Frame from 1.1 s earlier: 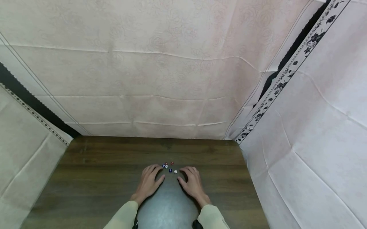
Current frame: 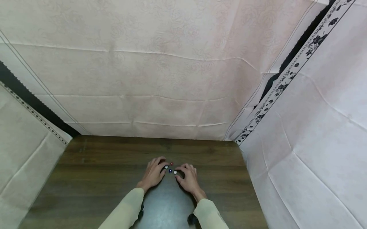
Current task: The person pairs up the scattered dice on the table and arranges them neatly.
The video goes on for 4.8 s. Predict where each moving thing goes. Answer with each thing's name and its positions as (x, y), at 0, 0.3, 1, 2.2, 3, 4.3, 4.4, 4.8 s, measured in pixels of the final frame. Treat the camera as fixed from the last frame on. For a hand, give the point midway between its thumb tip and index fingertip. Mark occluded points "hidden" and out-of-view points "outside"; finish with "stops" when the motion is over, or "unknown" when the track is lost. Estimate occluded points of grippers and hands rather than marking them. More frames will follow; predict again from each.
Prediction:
white die: (166, 167) (166, 167) (166, 169) (165, 172) (164, 174) (160, 184) (160, 186) (162, 191)
white die: (175, 172) (175, 172) (175, 173) (174, 180) (171, 192) stops
left hand: (166, 168) (166, 168) (165, 169) (165, 173) (164, 175) (160, 185) (161, 187) (163, 191)
right hand: (174, 172) (174, 173) (174, 173) (173, 181) (169, 193) stops

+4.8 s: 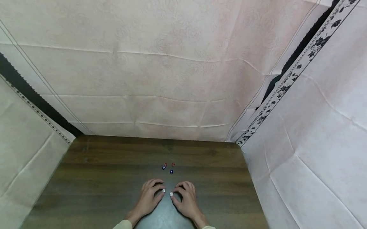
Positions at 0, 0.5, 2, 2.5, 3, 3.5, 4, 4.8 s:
right hand: (170, 195) (170, 195) (170, 195) (170, 195) (172, 192) (174, 178) (171, 173) (170, 172)

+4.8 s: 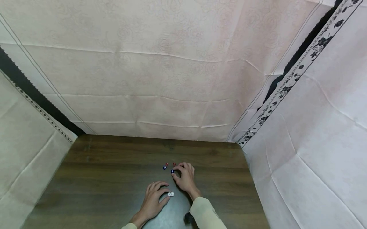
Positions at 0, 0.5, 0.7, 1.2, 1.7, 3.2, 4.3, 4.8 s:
blue die: (173, 171) (173, 172) (174, 174) (173, 180) (173, 185) stops
right hand: (171, 172) (172, 173) (172, 175) (172, 181) (171, 186) stops

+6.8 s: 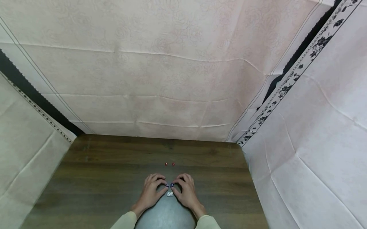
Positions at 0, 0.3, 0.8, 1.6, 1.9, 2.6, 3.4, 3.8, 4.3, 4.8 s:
right hand: (170, 186) (170, 186) (170, 186) (170, 186) (170, 186) (172, 185) (177, 168) (174, 165) stops

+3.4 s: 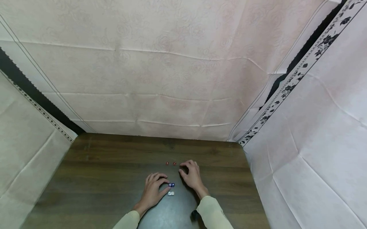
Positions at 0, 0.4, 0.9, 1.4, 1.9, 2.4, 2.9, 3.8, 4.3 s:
red die: (174, 163) (174, 163) (175, 163) (175, 163) (175, 163) (176, 169) (174, 175) stops
right hand: (178, 168) (175, 164) (173, 163) (173, 164) (174, 164) (174, 170) (172, 176) stops

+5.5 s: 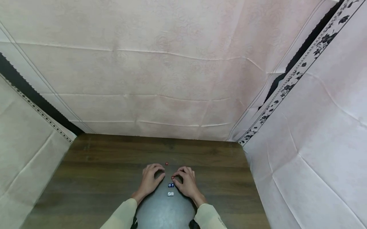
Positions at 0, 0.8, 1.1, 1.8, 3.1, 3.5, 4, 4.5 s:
red die: (167, 163) (167, 163) (166, 163) (166, 165) (169, 177) stops
left hand: (163, 172) (166, 164) (166, 165) (166, 166) (168, 178) stops

